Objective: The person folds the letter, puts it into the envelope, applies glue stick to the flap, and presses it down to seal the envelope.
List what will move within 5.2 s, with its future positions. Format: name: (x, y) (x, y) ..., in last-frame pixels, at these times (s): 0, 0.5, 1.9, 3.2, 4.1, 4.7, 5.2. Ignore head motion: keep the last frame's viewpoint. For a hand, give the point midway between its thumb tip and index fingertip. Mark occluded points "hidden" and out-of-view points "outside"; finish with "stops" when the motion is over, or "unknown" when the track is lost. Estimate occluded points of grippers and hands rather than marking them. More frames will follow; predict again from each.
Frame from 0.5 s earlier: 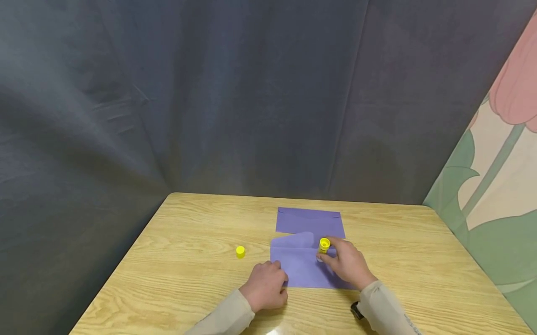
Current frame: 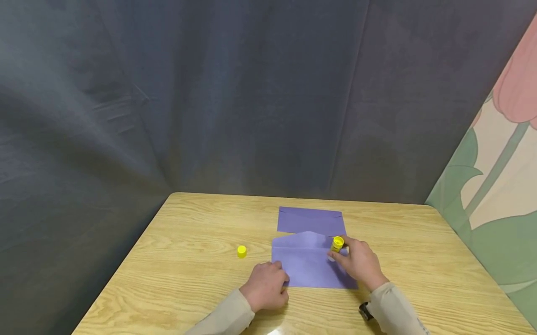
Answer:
yellow glue stick: (336, 248) (346, 245) (290, 249) (303, 250) (290, 262) (294, 264) (328, 249)
yellow glue stick cap: (242, 251) (242, 251) (242, 251) (243, 249) (276, 242) (282, 245) (330, 236)
left hand: (286, 293) (287, 294) (290, 290) (251, 251) (281, 242) (290, 244) (294, 281)
right hand: (339, 248) (348, 249) (292, 252) (307, 247) (290, 257) (294, 256) (332, 247)

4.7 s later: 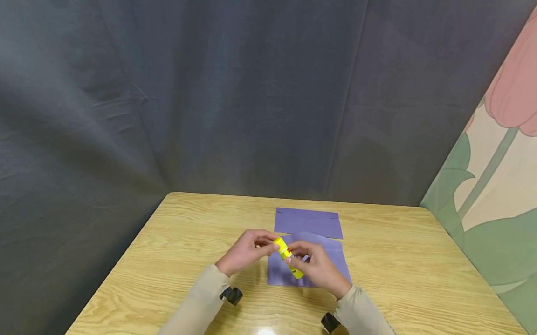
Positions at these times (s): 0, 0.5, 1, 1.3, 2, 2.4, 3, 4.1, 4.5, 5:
yellow glue stick: (291, 263) (325, 249) (350, 247) stops
yellow glue stick cap: (279, 245) (327, 236) (353, 235) (355, 237) stops
purple envelope: (308, 264) (308, 264) (294, 264) stops
left hand: (287, 244) (291, 281) (273, 283) (272, 279) (270, 253) (273, 256) (278, 267) (277, 273) (274, 277) (289, 272)
right hand: (291, 255) (328, 247) (354, 244) (357, 245) (340, 274) (328, 255) (317, 266) (326, 265) (331, 267) (306, 269)

